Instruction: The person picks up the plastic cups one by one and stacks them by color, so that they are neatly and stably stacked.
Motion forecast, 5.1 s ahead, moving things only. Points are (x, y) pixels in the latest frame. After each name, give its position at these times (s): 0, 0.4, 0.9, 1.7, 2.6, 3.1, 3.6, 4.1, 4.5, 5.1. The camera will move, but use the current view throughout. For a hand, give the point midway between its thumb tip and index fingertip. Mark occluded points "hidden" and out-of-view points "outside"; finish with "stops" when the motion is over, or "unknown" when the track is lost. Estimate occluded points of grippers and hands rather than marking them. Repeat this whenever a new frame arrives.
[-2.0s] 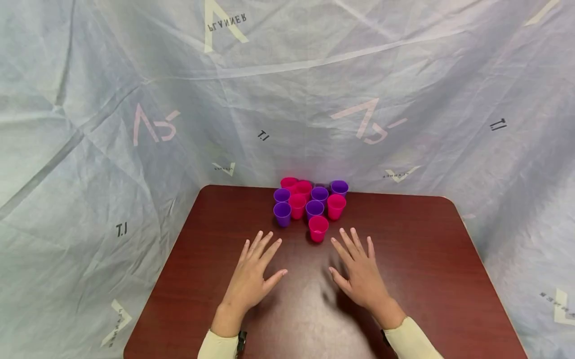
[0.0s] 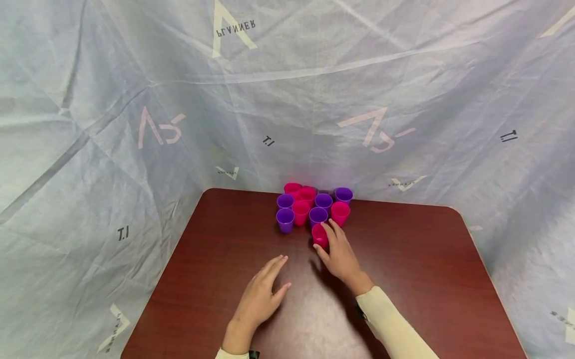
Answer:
pink plastic cup: (320, 236) (320, 235) (320, 236) (316, 251) (299, 278) (294, 285) stops
left hand: (289, 272) (290, 273) (290, 275) (293, 276) (295, 280) (294, 282) (293, 288) stops
right hand: (319, 234) (322, 230) (321, 232) (310, 251) (294, 280) (287, 288) (288, 282) (300, 267) (312, 247) (322, 241)

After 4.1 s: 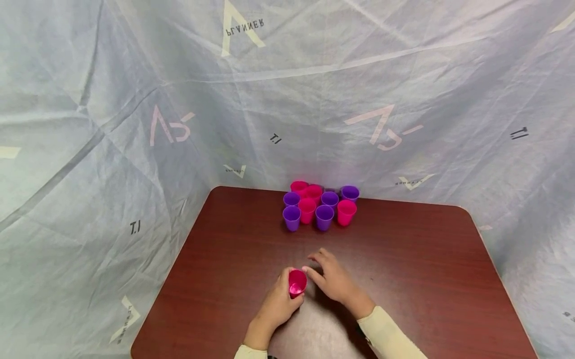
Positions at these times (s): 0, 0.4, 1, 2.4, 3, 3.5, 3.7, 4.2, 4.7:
right hand: (306, 264) (318, 244) (328, 238) (339, 218) (339, 213) (339, 215) (340, 216) (344, 218) (348, 219)

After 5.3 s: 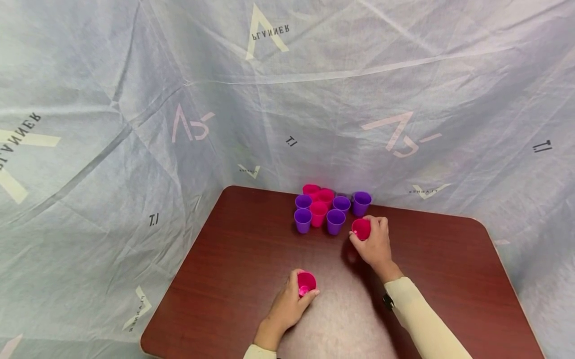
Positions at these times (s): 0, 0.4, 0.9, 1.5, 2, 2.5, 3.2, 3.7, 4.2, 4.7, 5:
pink plastic cup: (360, 230) (357, 238) (349, 241) (332, 254) (322, 265) (313, 273) (307, 281) stops
right hand: (358, 227) (356, 231) (353, 231) (338, 242) (327, 251) (315, 262) (300, 283) (299, 287) (301, 283) (302, 267) (303, 259)

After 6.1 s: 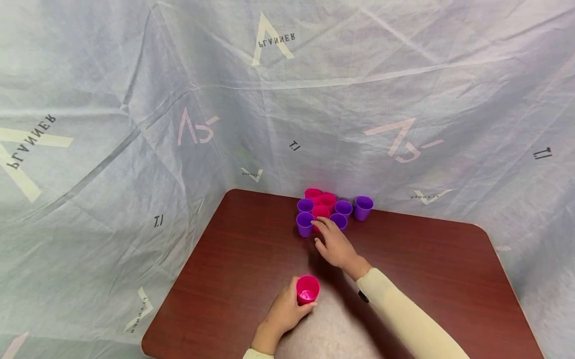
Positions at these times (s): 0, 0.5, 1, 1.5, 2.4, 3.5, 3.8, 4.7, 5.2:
pink plastic cup: (321, 215) (321, 215) (321, 215) (321, 215) (319, 213) (322, 208) (318, 214) (307, 248) (303, 262)
right hand: (315, 231) (315, 224) (314, 219) (317, 218) (320, 211) (325, 202) (322, 204) (308, 234) (299, 251)

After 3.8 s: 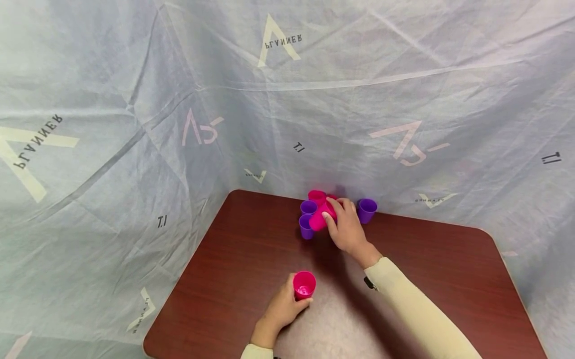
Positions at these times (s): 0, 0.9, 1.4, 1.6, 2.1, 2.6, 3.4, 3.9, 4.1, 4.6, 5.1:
pink plastic cup: (323, 216) (312, 251) (307, 265) (307, 269) (306, 274) (306, 280) stops
right hand: (327, 206) (312, 236) (303, 253) (302, 257) (299, 268) (298, 279) (297, 286) (303, 274) (306, 265) (313, 249) (320, 238)

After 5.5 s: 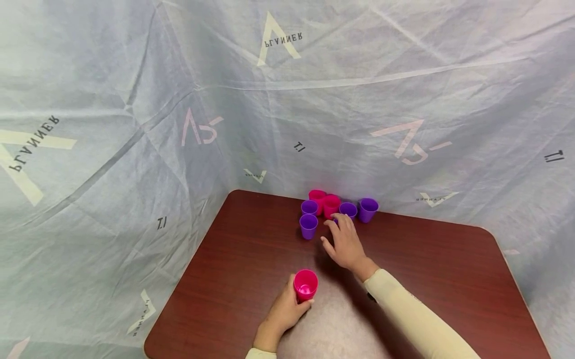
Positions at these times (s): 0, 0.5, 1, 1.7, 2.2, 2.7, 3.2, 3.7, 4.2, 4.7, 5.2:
right hand: (325, 231) (329, 221) (331, 214) (330, 208) (327, 204) (329, 204) (329, 204) (329, 205) (329, 203) (329, 207) (330, 212)

